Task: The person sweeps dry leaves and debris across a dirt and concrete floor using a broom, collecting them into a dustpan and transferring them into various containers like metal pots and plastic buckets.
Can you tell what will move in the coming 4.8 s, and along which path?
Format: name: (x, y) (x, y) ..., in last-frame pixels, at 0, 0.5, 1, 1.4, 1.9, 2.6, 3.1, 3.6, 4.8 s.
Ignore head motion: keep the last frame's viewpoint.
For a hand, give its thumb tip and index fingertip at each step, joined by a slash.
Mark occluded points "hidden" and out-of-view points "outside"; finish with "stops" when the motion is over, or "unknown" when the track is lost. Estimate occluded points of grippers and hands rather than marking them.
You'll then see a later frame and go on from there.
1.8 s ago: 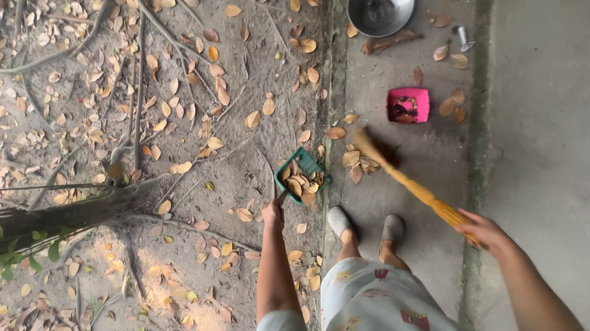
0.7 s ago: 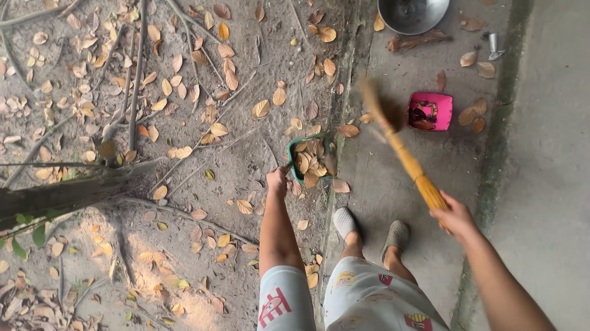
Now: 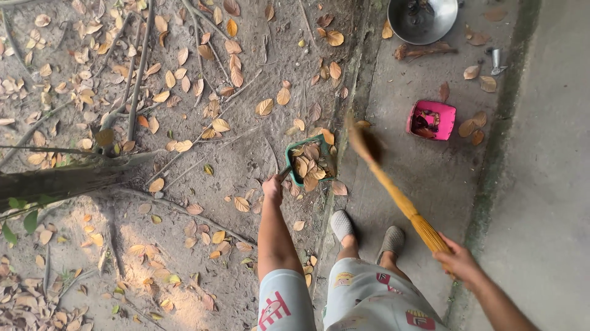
straw broom: (395, 191) (346, 211) (406, 170) (356, 176) (376, 190) (431, 138) (483, 75) (452, 30) (396, 39)
green dustpan with black handle: (309, 162) (298, 177) (297, 161) (299, 160) (297, 157) (312, 134) (368, 96) (380, 80) (378, 83)
left hand: (280, 175)/(282, 175) (277, 187)/(278, 186) (266, 187)/(268, 191) (271, 180)/(272, 182) (266, 177)/(268, 178) (276, 156)/(279, 160) (338, 100)/(343, 104) (375, 56)/(379, 65) (419, 121)/(407, 110)
right hand: (433, 254)/(440, 233) (383, 244)/(381, 231) (408, 203)/(412, 195) (411, 222)/(407, 204) (387, 215)/(387, 207) (462, 200)/(461, 183) (492, 138)/(491, 132) (458, 111)/(465, 100) (434, 128)/(436, 125)

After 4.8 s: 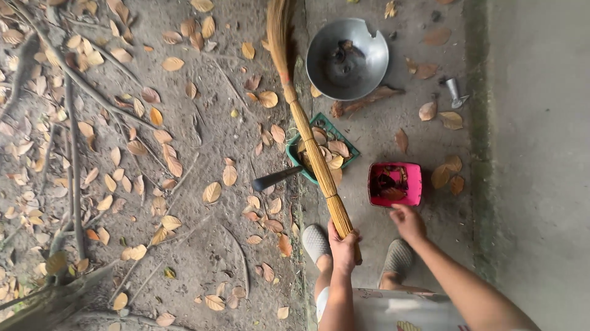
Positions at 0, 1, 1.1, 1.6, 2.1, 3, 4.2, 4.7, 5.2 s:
straw broom: (304, 129) (321, 113) (322, 113) (309, 111) (295, 107) (318, 106) (437, 158) (463, 244) (484, 293)
pink plastic container: (395, 184) (387, 187) (389, 188) (368, 163) (327, 143) (370, 218) stops
left hand: (356, 231)/(341, 214) (352, 214)/(341, 193) (350, 213)/(339, 193) (346, 209)/(334, 193) (336, 203)/(325, 187) (350, 207)/(341, 192) (410, 247)/(378, 223) (233, 181)/(250, 174) (285, 186)/(293, 186)
right hand: (388, 213)/(391, 205) (357, 199)/(365, 197) (357, 201)/(365, 198) (360, 184)/(365, 185) (338, 169)/(336, 169) (382, 233)/(382, 231) (449, 254)/(443, 256) (454, 287)/(457, 288) outside

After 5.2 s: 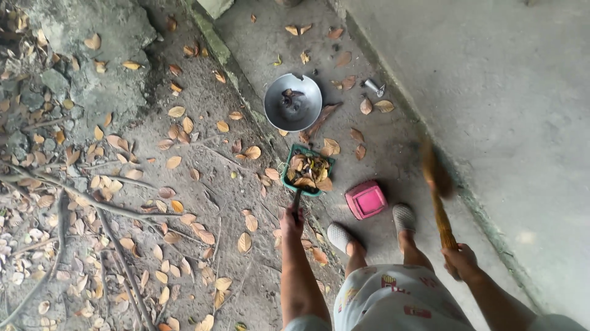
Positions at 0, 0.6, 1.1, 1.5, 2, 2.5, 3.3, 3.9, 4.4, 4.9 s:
straw broom: (439, 204) (357, 188) (364, 176) (377, 134) (378, 80) (368, 103) (365, 75) (371, 77) (342, 126) (321, 156)
green dustpan with black handle: (309, 171) (287, 185) (270, 184) (272, 176) (282, 169) (285, 159) (284, 155) (286, 161) stops
small silver metal fitting: (374, 87) (374, 87) (374, 87) (374, 87) (374, 87) (374, 87) (374, 87) (374, 87) (331, 125) (323, 131)
left hand: (290, 201)/(295, 199) (272, 241)/(270, 238) (253, 248)/(252, 249) (251, 235)/(249, 235) (255, 182)/(254, 184) (254, 158)/(254, 161) (248, 146)/(250, 149) (253, 138)/(254, 140) (258, 137)/(258, 140) (250, 156)/(251, 158)
right hand: (438, 242)/(444, 242) (373, 212)/(374, 208) (393, 206)/(396, 195) (396, 174)/(404, 159) (393, 108)/(396, 108) (390, 115)/(392, 114) (387, 92)/(390, 94) (388, 101)/(390, 98) (370, 149)/(369, 139) (361, 180)/(361, 163)

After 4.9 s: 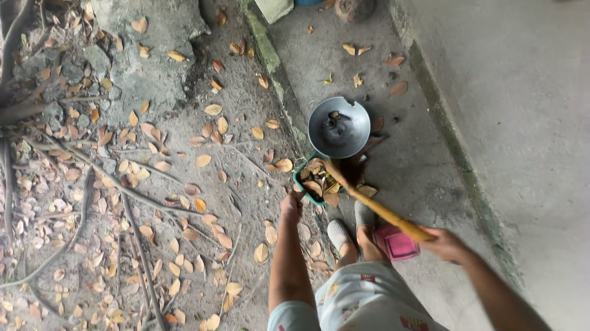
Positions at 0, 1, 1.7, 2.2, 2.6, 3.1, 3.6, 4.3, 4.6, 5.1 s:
straw broom: (373, 204) (323, 219) (336, 154) (336, 141) (316, 122) (284, 75) (281, 53) (290, 68) stops
green dustpan with black handle: (318, 180) (291, 195) (301, 177) (299, 167) (275, 152) (275, 79) (294, 59) (302, 68) stops
small silver metal fitting: (367, 161) (351, 173) stops
left hand: (299, 190)/(300, 193) (287, 197)/(287, 201) (279, 208)/(280, 205) (278, 205)/(278, 204) (277, 210)/(271, 202) (274, 123)/(273, 117) (287, 84)/(286, 88) (294, 79)/(283, 77) stops
right hand: (416, 244)/(417, 223) (368, 258)/(366, 234) (385, 213)/(390, 189) (388, 200)/(391, 177) (376, 178)/(375, 156) (335, 131)/(337, 109) (307, 100)/(311, 82) (348, 142)/(351, 136) (352, 161)/(349, 152) (348, 156)/(348, 157)

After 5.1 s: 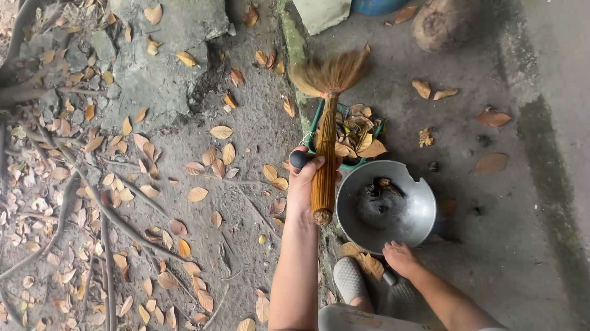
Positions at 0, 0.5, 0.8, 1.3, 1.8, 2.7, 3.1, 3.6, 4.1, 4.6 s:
straw broom: (327, 131) (325, 130) (332, 136) (388, 183) (479, 212) (453, 224) (444, 232) outside outside outside
green dustpan with black handle: (348, 135) (347, 127) (358, 129) (434, 190) (531, 230) (492, 203) (466, 200) (439, 209) (348, 193) (287, 203)
chipped metal basin: (386, 207) (388, 202) (405, 196) (540, 289) outside outside stops
left hand: (320, 159)/(307, 148) (317, 168)/(302, 157) (320, 173)/(306, 163) (363, 216)/(348, 204) (428, 250)/(419, 238) (431, 273)/(417, 255) (416, 295)/(419, 278) (391, 302)/(373, 271) outside/(310, 327) outside
right hand: (389, 255)/(388, 254) (390, 254)/(389, 252) (429, 217)/(427, 217) outside outside (490, 309)/(449, 286) (439, 300)/(426, 285) outside outside outside

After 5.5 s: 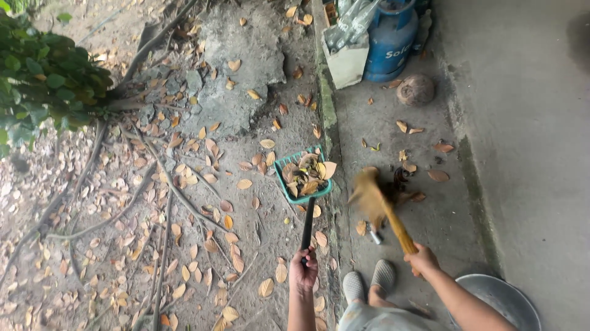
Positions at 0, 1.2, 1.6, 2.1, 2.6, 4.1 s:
straw broom: (391, 216) (406, 191) (441, 190) (431, 222) (384, 157) (438, 136)
green dustpan with black handle: (304, 176) (296, 179) (306, 167) (320, 144) (314, 129) (356, 152)
brown piece of wood: (402, 201) (416, 188) (406, 179) (406, 179) (402, 156) (406, 143)
left hand: (306, 248)/(307, 244) (301, 259)/(302, 251) (307, 241)/(309, 235) (310, 203)/(314, 203) (303, 183)/(305, 183) (343, 180)/(341, 180)
right hand: (402, 256)/(407, 238) (421, 239)/(430, 219) (457, 253)/(469, 235) (431, 239)/(434, 244) (390, 175)/(390, 175) (450, 163)/(451, 160)

